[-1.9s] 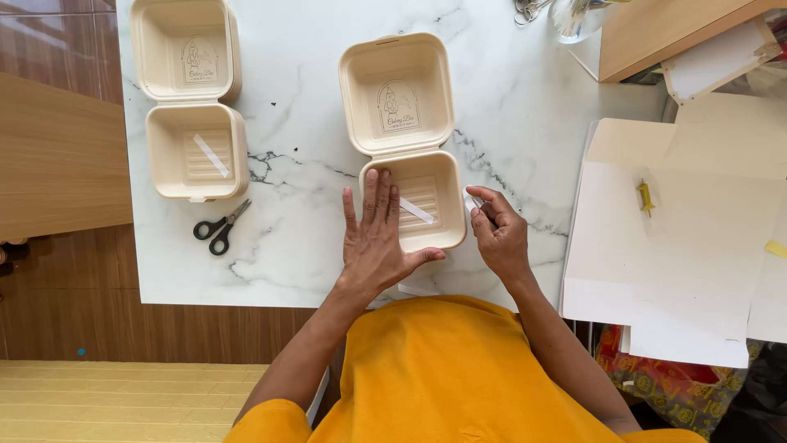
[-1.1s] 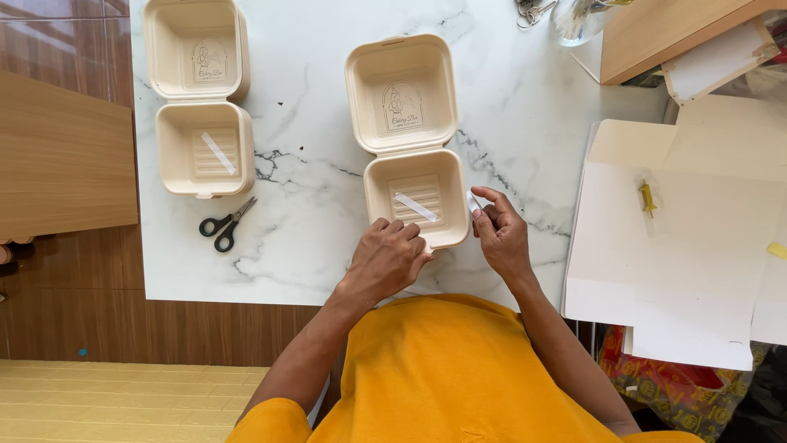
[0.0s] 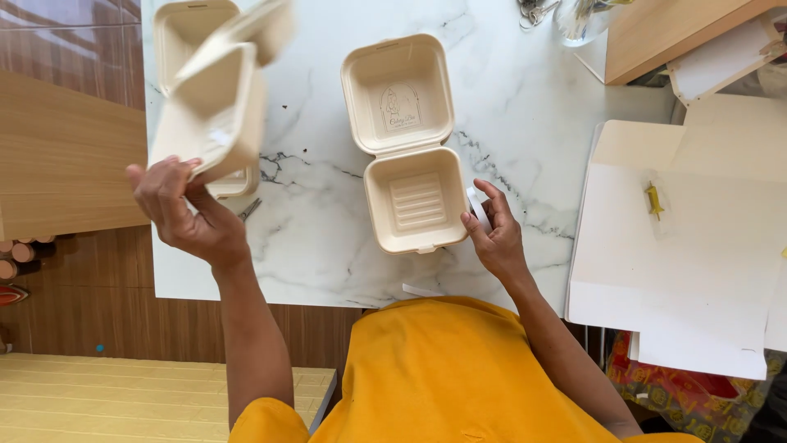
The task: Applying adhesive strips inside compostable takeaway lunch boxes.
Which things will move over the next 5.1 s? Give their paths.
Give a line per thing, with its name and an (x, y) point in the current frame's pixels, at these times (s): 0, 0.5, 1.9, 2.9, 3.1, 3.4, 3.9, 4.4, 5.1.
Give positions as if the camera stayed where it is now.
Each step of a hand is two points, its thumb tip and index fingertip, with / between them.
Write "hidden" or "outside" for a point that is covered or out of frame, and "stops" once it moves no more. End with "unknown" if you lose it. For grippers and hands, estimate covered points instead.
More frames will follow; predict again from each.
white adhesive tape roll: (478, 209) (486, 209) (475, 205) (471, 217) (531, 183) (494, 199) (484, 204) stops
beige clamshell lunch box: (221, 59) (175, 96) (202, 103) stops
white adhesive strip: hidden hidden (438, 200) (453, 212) (446, 212) (437, 211) (425, 210) stops
left hand: (187, 168)/(196, 165) (219, 193)/(218, 175) (417, 192)/(413, 184) (461, 228)/(454, 226) (428, 211)/(421, 210) (424, 208)/(425, 213) (437, 213)/(434, 211) (427, 208)/(415, 174) (435, 229)/(411, 187)
right hand: (465, 214)/(478, 183) (477, 212)/(487, 183) (467, 223)/(469, 203) (470, 226)/(467, 211) (536, 191)/(536, 175) (502, 198)/(499, 181) (483, 209)/(480, 188) (482, 210)/(479, 190) (460, 219)/(473, 184)

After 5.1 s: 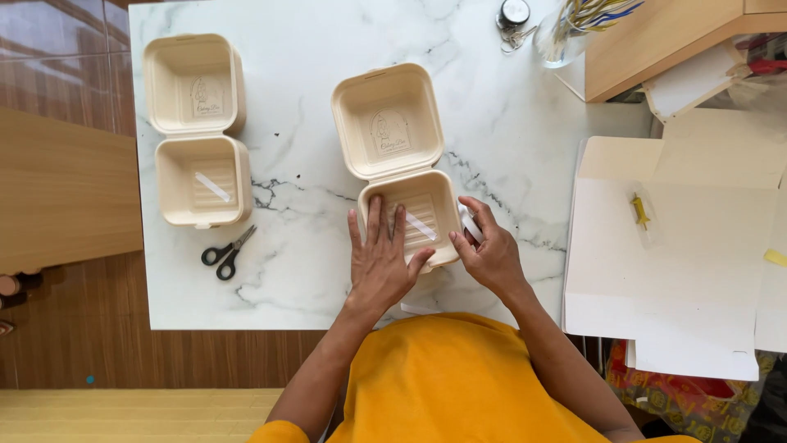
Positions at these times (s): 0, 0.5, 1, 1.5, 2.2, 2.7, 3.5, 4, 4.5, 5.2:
white adhesive tape roll: (470, 224) (469, 224) (475, 226) (473, 220) (473, 233) (468, 226) (470, 223) (485, 207) (470, 204) (469, 213)
beige clamshell lunch box: (400, 175) (400, 175) (398, 171) (397, 173) (392, 176) (389, 175) (154, 140) (195, 138) stops
white adhesive strip: (417, 224) (417, 224) (414, 216) (413, 219) (411, 225) (407, 225) (195, 183) (213, 185) stops
left hand: (427, 247)/(402, 206) (447, 272)/(424, 205) (430, 272)/(414, 264) (424, 263)/(416, 265) (415, 244)/(412, 243) (405, 246)/(405, 241) (197, 223)/(203, 218) (184, 244)/(194, 221) (436, 224)/(430, 189) (448, 229)/(448, 210)
right hand: (452, 236)/(463, 201) (457, 231)/(462, 198) (467, 230)/(472, 198) (472, 221)/(475, 196) (481, 221)/(469, 198) (439, 248)/(462, 195) (473, 238)/(464, 202) (485, 220)/(483, 210) (468, 237)/(465, 214) (459, 248)/(460, 221)

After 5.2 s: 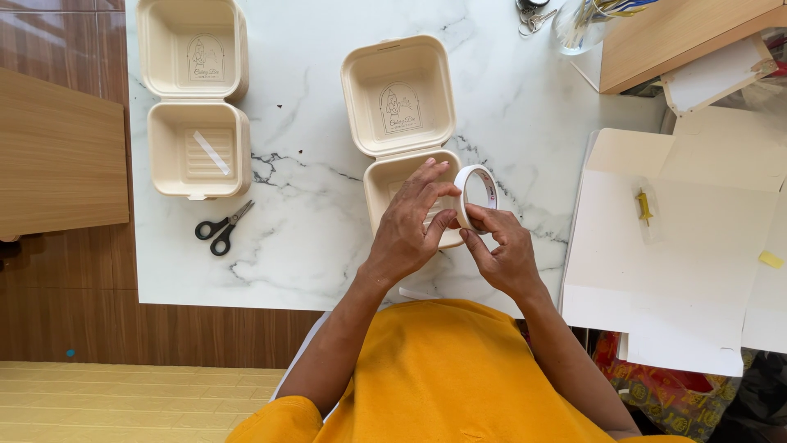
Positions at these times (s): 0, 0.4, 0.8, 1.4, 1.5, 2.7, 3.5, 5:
white adhesive tape roll: (476, 197) (467, 205) (476, 209) (479, 212) (479, 213) (482, 209) (478, 209) (480, 216)
white adhesive strip: hidden hidden (441, 199) (454, 220) (457, 221) hidden hidden (421, 209)
left hand: (454, 212)/(455, 192) (448, 202)/(436, 200) (396, 185)/(374, 154) (461, 224)/(459, 216) (463, 225)/(460, 223) (428, 215)/(433, 223) (434, 221)/(431, 169) (449, 264)/(427, 204)
right hand: (462, 232)/(465, 206) (461, 230)/(466, 193) (460, 228)/(459, 207) (463, 230)/(467, 204) (468, 228)/(469, 203) (489, 212)/(482, 196) (484, 213)/(476, 198) (467, 218)/(469, 195)

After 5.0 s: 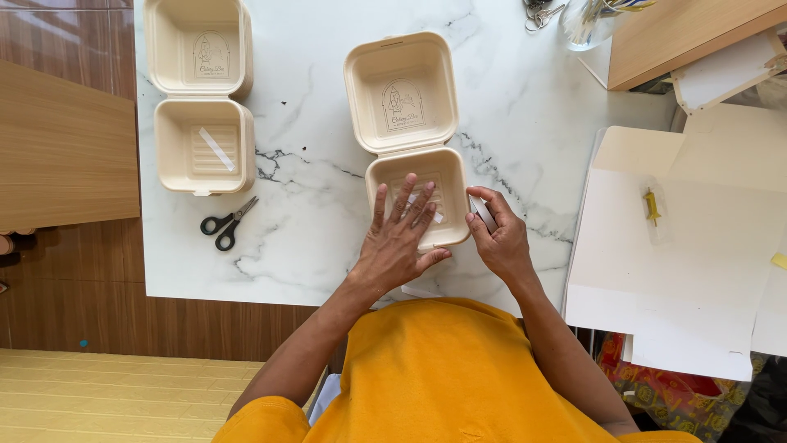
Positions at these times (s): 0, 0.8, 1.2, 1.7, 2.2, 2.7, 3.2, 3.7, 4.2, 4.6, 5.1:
white adhesive tape roll: (482, 213) (480, 214) (479, 213) (482, 211) (480, 205) (501, 193) (500, 191) (473, 193) (469, 206) stops
beige clamshell lunch box: (409, 150) (408, 152) (406, 152) (406, 150) (384, 86) (189, 104) (193, 96) stops
white adhesive strip: (423, 206) (419, 206) (415, 206) (418, 209) (372, 178) (222, 165) (209, 153) (216, 154) stops
white adhesive strip: hidden hidden hidden hidden hidden hidden hidden hidden hidden (433, 206) (444, 217)
left hand: (451, 261)/(429, 201) (434, 254)/(415, 251) (431, 248)/(411, 255) (419, 246)/(412, 246) (331, 219)/(337, 216) (208, 210)/(214, 202) (187, 200)/(193, 173) (448, 209)/(444, 166) (450, 209)/(438, 206) (405, 186)/(403, 188) (449, 230)/(454, 196)
right hand: (470, 215)/(471, 191) (470, 217)/(472, 191) (471, 217)/(473, 193) (473, 215)/(473, 193) (478, 208)/(475, 190) (496, 204)/(505, 177) (499, 211)/(493, 188) (468, 226)/(464, 204) (462, 230)/(464, 208) (460, 231)/(461, 202) (456, 234)/(457, 214)

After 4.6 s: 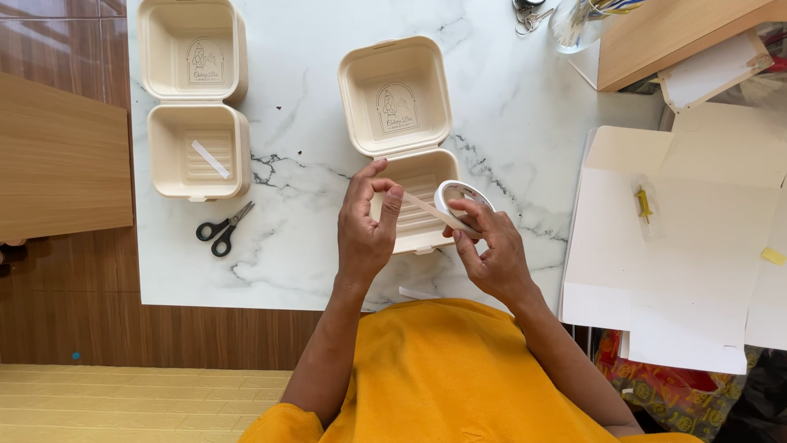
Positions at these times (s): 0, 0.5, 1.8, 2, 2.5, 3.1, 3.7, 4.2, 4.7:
white adhesive tape roll: (464, 208) (463, 208) (485, 206) (483, 206) (483, 206) (481, 205) (481, 201) (483, 201) (493, 202)
white adhesive strip: (427, 207) (438, 217) hidden hidden hidden (420, 205) stops
left hand: (399, 188)/(397, 190) (443, 230)/(448, 197) (425, 208)/(429, 211) (423, 210)/(427, 214) (431, 213)/(428, 186) (414, 211)/(410, 193) (452, 266)/(402, 183) (432, 261)/(426, 241) (427, 243)/(418, 238)
right hand: (455, 231)/(455, 202) (451, 234)/(451, 214) (503, 206)/(499, 188) (498, 208)/(493, 192) (498, 208)/(491, 192) (495, 210)/(488, 195) (494, 207)/(486, 190) (498, 204)/(491, 188) (487, 207)/(488, 186)

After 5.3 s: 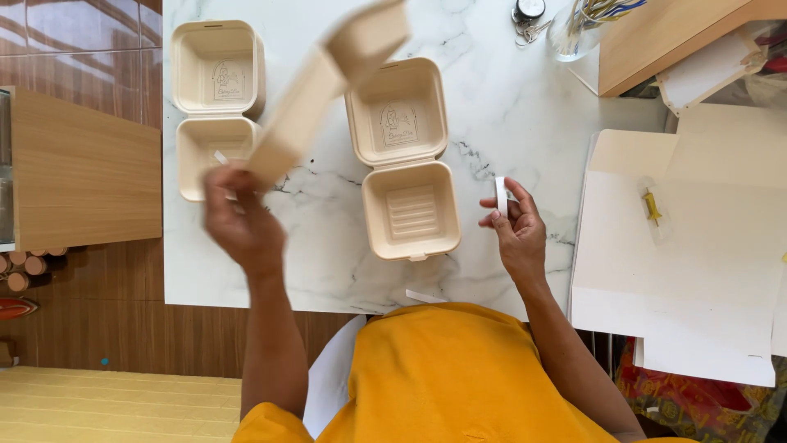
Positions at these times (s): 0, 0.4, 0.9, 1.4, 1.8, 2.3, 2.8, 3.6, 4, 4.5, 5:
white adhesive tape roll: (502, 199) (497, 194) (491, 198) (471, 199) (470, 207) (475, 216) (478, 219) (499, 191) (484, 206) (473, 215) (474, 216)
beige clamshell lunch box: (330, 62) (258, 108) (204, 114) (217, 110) stops
white adhesive strip: (317, 176) (244, 155) (225, 164) (236, 158) stops
white adhesive strip: hidden hidden hidden hidden hidden (440, 215) (449, 220) (436, 234) (431, 227) (427, 219) (423, 213)
left hand: (242, 177)/(246, 169) (204, 188)/(209, 182) (208, 211)/(212, 193) (377, 189)/(365, 159) (460, 227)/(455, 200) (421, 207)/(412, 206) (455, 234)/(455, 210) (456, 222)/(451, 225) (435, 214)/(433, 218) (432, 219)/(427, 216) (412, 202)/(406, 180)
right hand: (495, 211)/(503, 182) (492, 209)/(490, 198) (488, 211)/(484, 200) (469, 227)/(463, 207) (461, 240)/(463, 220) (462, 227)/(460, 206) (461, 228)/(456, 217) (508, 196)/(507, 178) (482, 206)/(482, 186) (468, 218)/(469, 195) (470, 219)/(471, 196)

